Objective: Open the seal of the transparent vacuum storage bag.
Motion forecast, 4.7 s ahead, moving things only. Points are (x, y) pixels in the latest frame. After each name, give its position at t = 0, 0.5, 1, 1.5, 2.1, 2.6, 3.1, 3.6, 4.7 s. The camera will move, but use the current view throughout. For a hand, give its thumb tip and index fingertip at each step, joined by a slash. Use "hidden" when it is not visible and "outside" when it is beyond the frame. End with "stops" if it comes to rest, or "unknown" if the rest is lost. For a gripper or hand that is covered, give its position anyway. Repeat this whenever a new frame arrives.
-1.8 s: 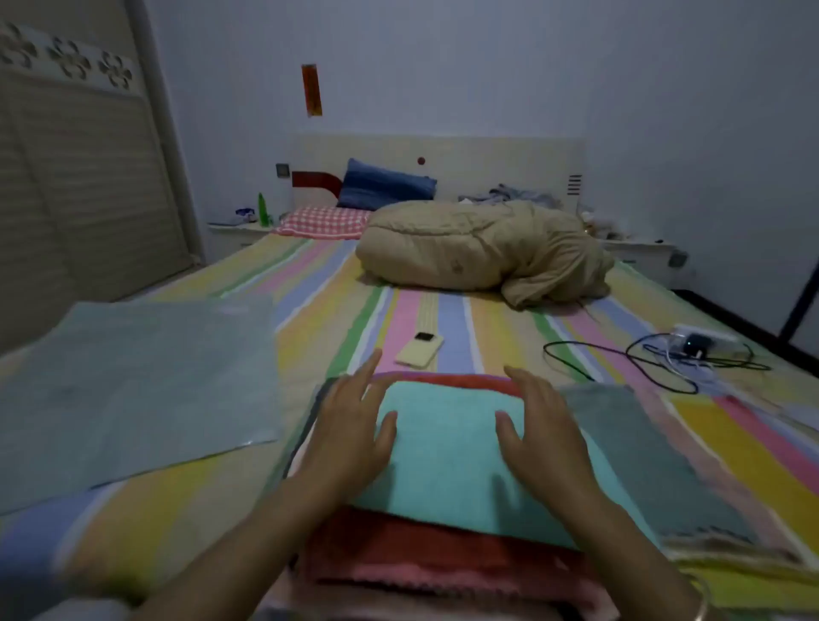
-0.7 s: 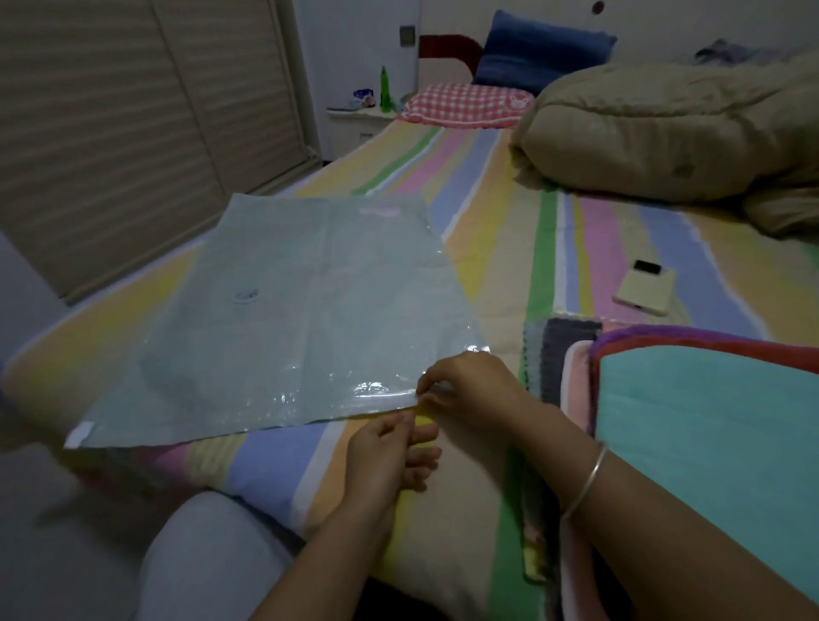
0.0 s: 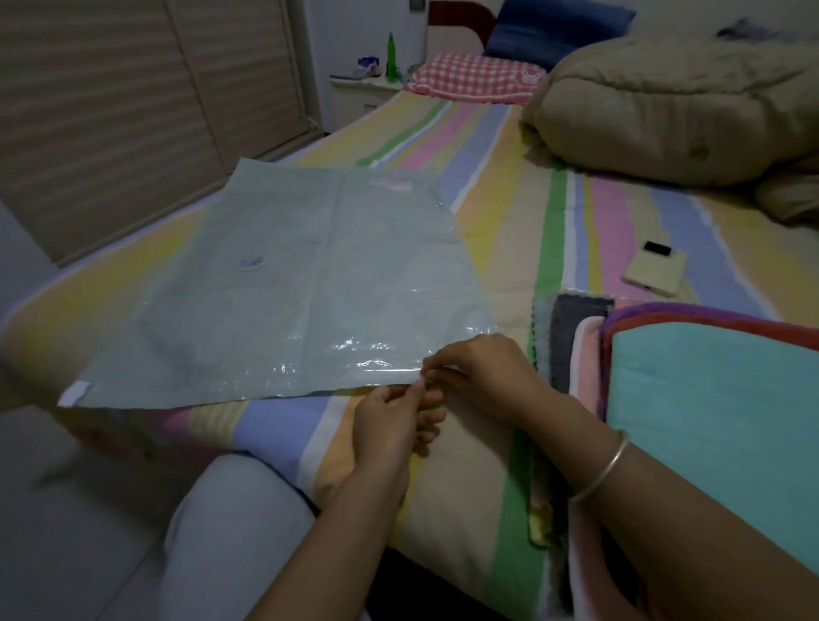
transparent vacuum storage bag: (311, 279) (308, 279) (313, 283) (312, 276) (318, 266) (318, 253) (341, 246) (344, 256) (373, 259)
left hand: (422, 380)/(428, 391) (417, 375)/(423, 393) (413, 380)/(426, 398) (390, 337)/(400, 368) (352, 347)/(359, 364) (312, 293)/(321, 329) (311, 309)/(313, 323) (320, 303)/(306, 322) (489, 368)/(481, 368)
right hand: (429, 366)/(424, 363) (443, 386)/(449, 380) (441, 335)/(444, 334) (460, 306)/(457, 306) (387, 337)/(374, 328) (376, 215)/(375, 214) (345, 300)/(326, 285) (312, 154)/(320, 160) (462, 301)/(458, 260)

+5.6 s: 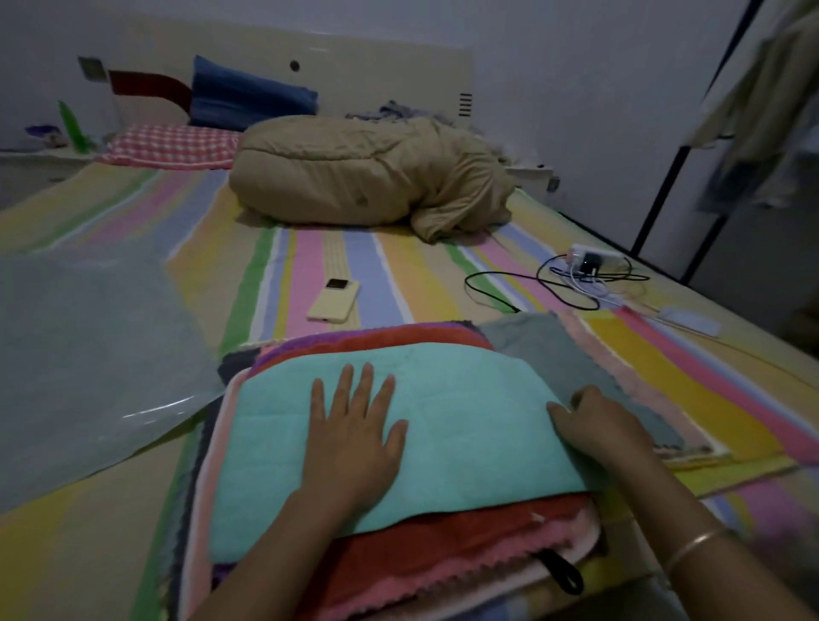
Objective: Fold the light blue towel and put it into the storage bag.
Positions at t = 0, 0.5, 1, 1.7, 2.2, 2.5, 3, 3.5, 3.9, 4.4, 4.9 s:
light blue towel: (409, 435) (375, 449) (273, 455) (253, 453) (306, 448) (260, 453) (145, 462) (180, 460) (144, 419) outside outside
left hand: (399, 422)/(383, 390) (336, 374)/(358, 364) (277, 412)/(268, 365) (269, 400)/(256, 336) (335, 419)/(336, 367) (330, 408)/(334, 367) (219, 404)/(243, 404) (245, 423)/(226, 410) (230, 419)/(237, 412) (60, 432)/(60, 414) outside
right hand: (547, 398)/(580, 398) (416, 335)/(427, 322) (342, 375)/(338, 355) (339, 428)/(343, 375) (398, 395)/(415, 392) (355, 359)/(350, 394) (227, 426)/(239, 377) (285, 403)/(312, 364) (263, 412)/(279, 352) (88, 440)/(92, 418) outside

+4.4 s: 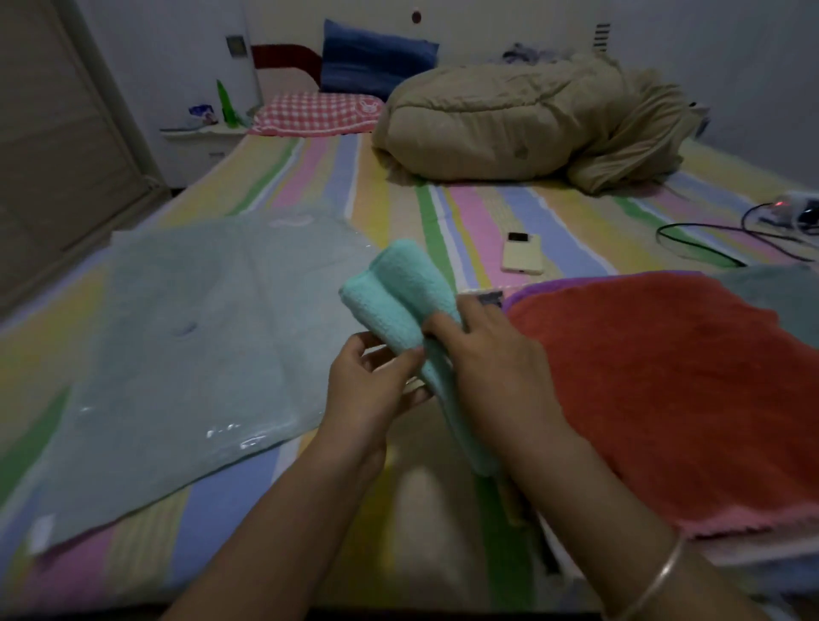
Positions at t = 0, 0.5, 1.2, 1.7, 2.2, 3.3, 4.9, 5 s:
transparent vacuum storage bag: (243, 339) (243, 339) (272, 329) (268, 324) (318, 401) (311, 341) (306, 304) (312, 301)
light blue towel: (420, 333) (288, 371) (368, 403) (330, 424) (312, 355) (219, 302) (239, 247) (264, 241)
left hand: (423, 346)/(410, 333) (248, 420)/(284, 389) (219, 480)/(223, 459) (212, 385)/(214, 390) (183, 349)/(212, 351) (130, 356)/(118, 342) (217, 311)/(206, 312) (219, 298)/(206, 295)
right hand: (440, 355)/(437, 337) (317, 458)/(321, 409) (387, 448)/(378, 414) (350, 448)/(341, 430) (224, 368)/(213, 343) (223, 311)/(225, 300) (242, 247)/(249, 243) (265, 241)/(280, 241)

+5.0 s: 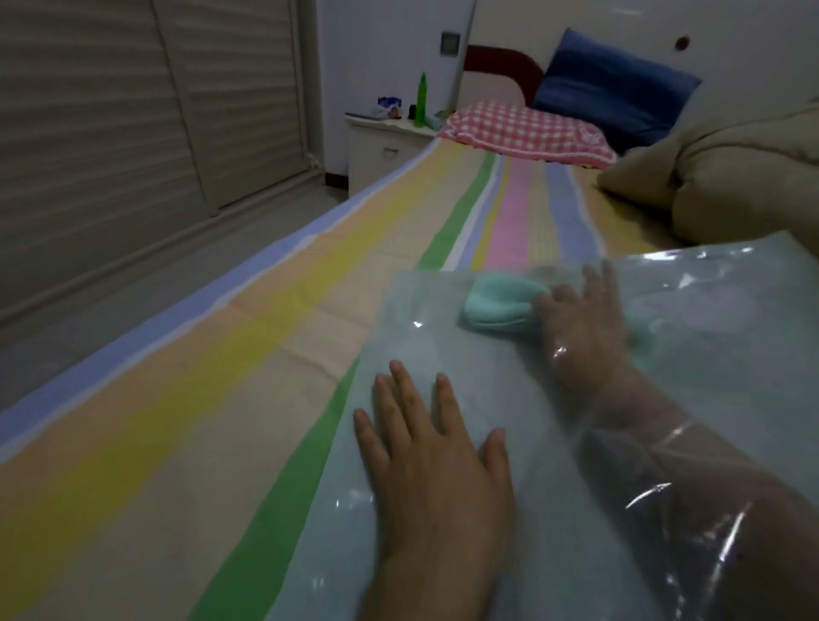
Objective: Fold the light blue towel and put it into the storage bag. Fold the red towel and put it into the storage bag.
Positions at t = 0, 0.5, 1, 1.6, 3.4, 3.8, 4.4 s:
transparent vacuum storage bag: (589, 442) (586, 435) (562, 411) (583, 431) (542, 537) stops
light blue towel: (535, 310) (545, 329) (459, 306) (510, 317) (465, 290) stops
left hand: (490, 429)/(439, 388) (528, 372)/(464, 320) (524, 367)/(472, 316) (501, 310)/(486, 266) (806, 620)/(729, 489) unknown
right hand: (544, 313)/(549, 313) (544, 350)/(542, 325) (473, 322)/(459, 304) (532, 366)/(545, 321) (600, 589)/(591, 525) unknown

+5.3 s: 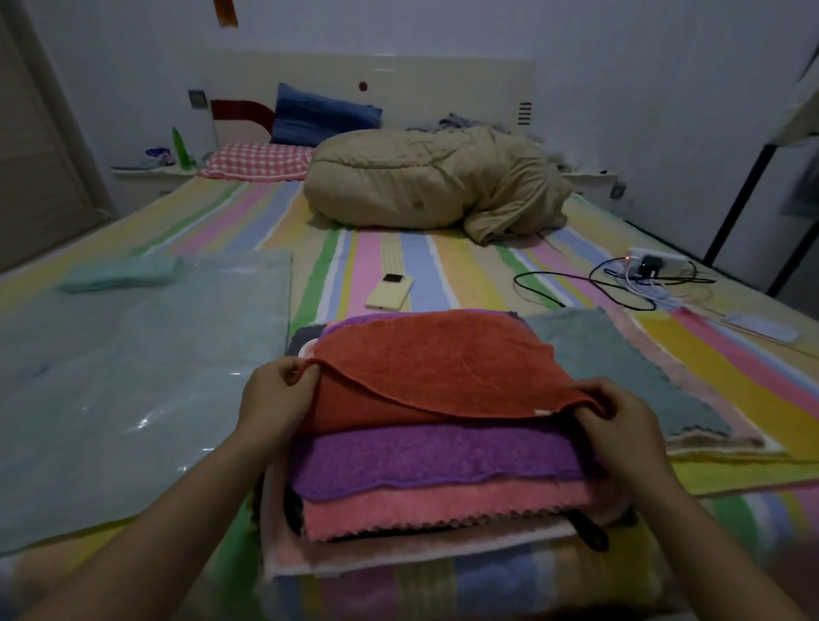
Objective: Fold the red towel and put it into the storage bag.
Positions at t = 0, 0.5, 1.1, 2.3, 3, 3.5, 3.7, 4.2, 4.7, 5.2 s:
red towel: (435, 371) (428, 365) (419, 359) (427, 348) (429, 383) (444, 381) (433, 381) (382, 373) (363, 389) (374, 385)
left hand: (319, 362)/(321, 374) (322, 341)/(323, 349) (318, 339)/(321, 344) (358, 398)/(372, 368) (320, 441)/(353, 373) (428, 358)/(421, 332) (370, 334)/(381, 323) (325, 358)/(316, 344) (308, 384)/(317, 365) (342, 366)/(351, 341)
right hand: (570, 408)/(562, 395) (528, 324)/(529, 342) (513, 316)/(517, 330) (525, 345)/(586, 331) (542, 369)/(532, 361) (547, 388)/(546, 363) (507, 357)/(522, 315) (337, 417)/(287, 390) (418, 373)/(424, 361) (422, 402)/(410, 358)

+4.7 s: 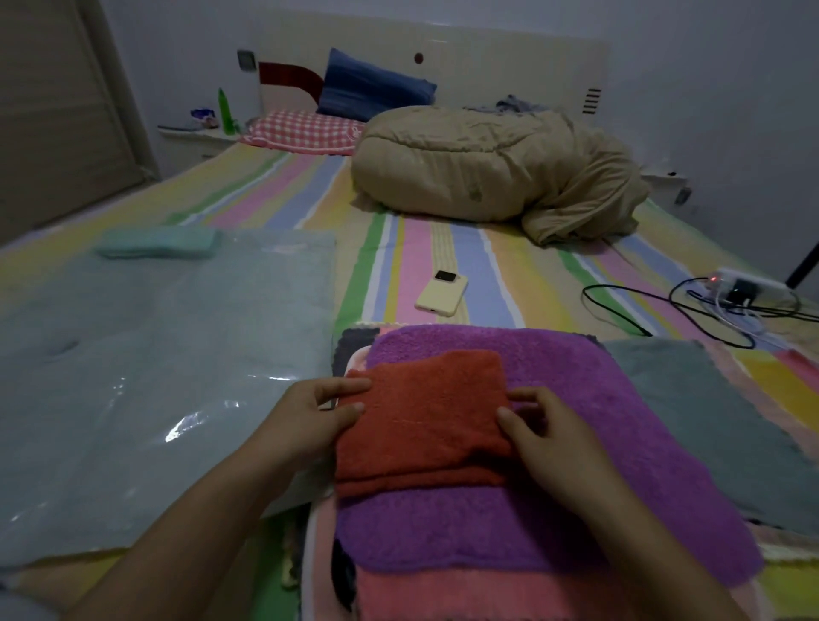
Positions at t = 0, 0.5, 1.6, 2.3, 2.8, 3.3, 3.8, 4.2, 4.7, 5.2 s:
transparent vacuum storage bag: (173, 359) (173, 359) (173, 359) (173, 359) (173, 359) (173, 359) (173, 359) (190, 352) (206, 349) (244, 395)
red towel: (425, 420) (443, 420) (387, 401) (406, 428) (386, 401) (309, 374) (176, 417) (167, 433) (120, 491) (198, 339)
left hand: (361, 406)/(372, 383) (412, 398)/(417, 362) (357, 382)/(352, 376) (396, 392)/(395, 351) (388, 384)/(381, 377) (270, 338)/(282, 366) (58, 524)/(69, 483) (62, 507)/(74, 495) (34, 397)/(40, 395) (20, 295)/(39, 334)
right hand: (494, 410)/(499, 394) (497, 447)/(487, 392) (353, 436)/(357, 380) (414, 427)/(416, 358) (377, 428)/(407, 399) (313, 401)/(334, 388) (176, 429)/(197, 424) (163, 444)/(178, 433) (111, 513)/(143, 495) (199, 336)/(208, 323)

